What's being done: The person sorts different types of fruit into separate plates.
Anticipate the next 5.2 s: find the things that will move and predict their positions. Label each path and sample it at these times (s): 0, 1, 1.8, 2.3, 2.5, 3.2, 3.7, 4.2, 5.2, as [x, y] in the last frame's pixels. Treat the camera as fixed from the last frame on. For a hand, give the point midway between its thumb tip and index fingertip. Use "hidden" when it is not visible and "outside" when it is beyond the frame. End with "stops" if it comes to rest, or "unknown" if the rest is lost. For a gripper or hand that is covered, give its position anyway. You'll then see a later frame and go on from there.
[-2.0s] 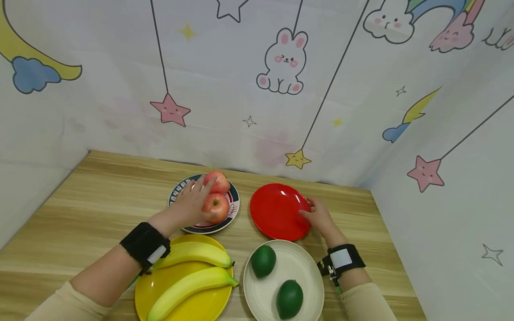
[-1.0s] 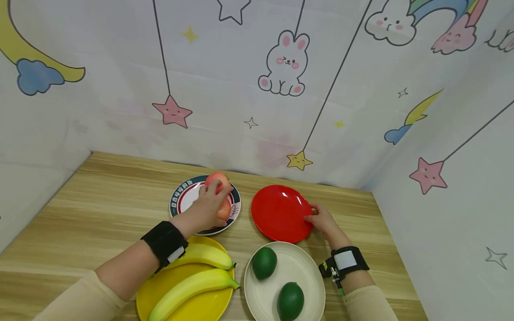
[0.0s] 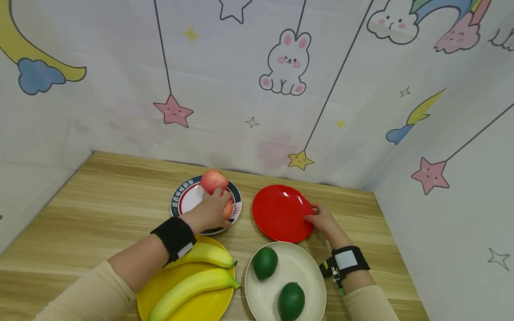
red apple: [224, 209] [226, 208] [227, 207] [230, 208] [232, 208] [240, 207] [251, 206] [254, 205] [271, 205]
left hand: [228, 210] [229, 208] [230, 208] [233, 209] [235, 209] [243, 207] [254, 205] [257, 204] [272, 206]

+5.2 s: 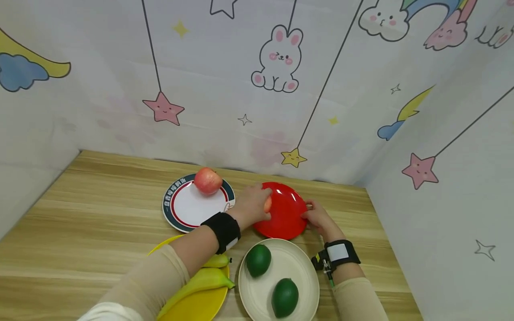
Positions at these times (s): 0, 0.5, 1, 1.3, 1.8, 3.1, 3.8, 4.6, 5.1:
red apple: [264, 203] [272, 205] [282, 211] [287, 214] [289, 221] [280, 218] stops
left hand: [266, 204] [274, 206] [282, 214] [288, 216] [289, 223] [292, 205] [279, 193] [243, 173] [224, 166]

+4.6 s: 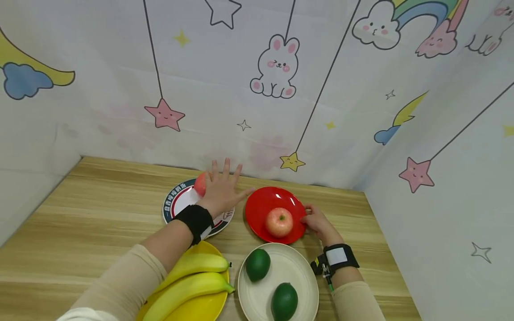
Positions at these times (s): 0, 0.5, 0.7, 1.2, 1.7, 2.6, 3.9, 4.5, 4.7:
red apple: [203, 185] hidden hidden hidden [214, 185] [213, 183] [238, 184] [257, 186] [262, 186]
left hand: [243, 177] [224, 170] [221, 173] [222, 178] [216, 181] [214, 187] [240, 185] [261, 186] [265, 188]

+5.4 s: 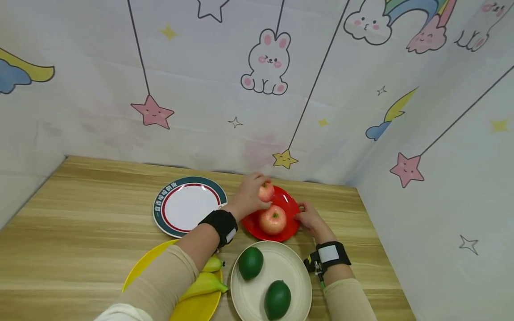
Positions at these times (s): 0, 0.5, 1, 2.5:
red apple: [264, 191] [263, 192] [262, 196] [255, 199]
left hand: [267, 192] [267, 191] [266, 192] [240, 177]

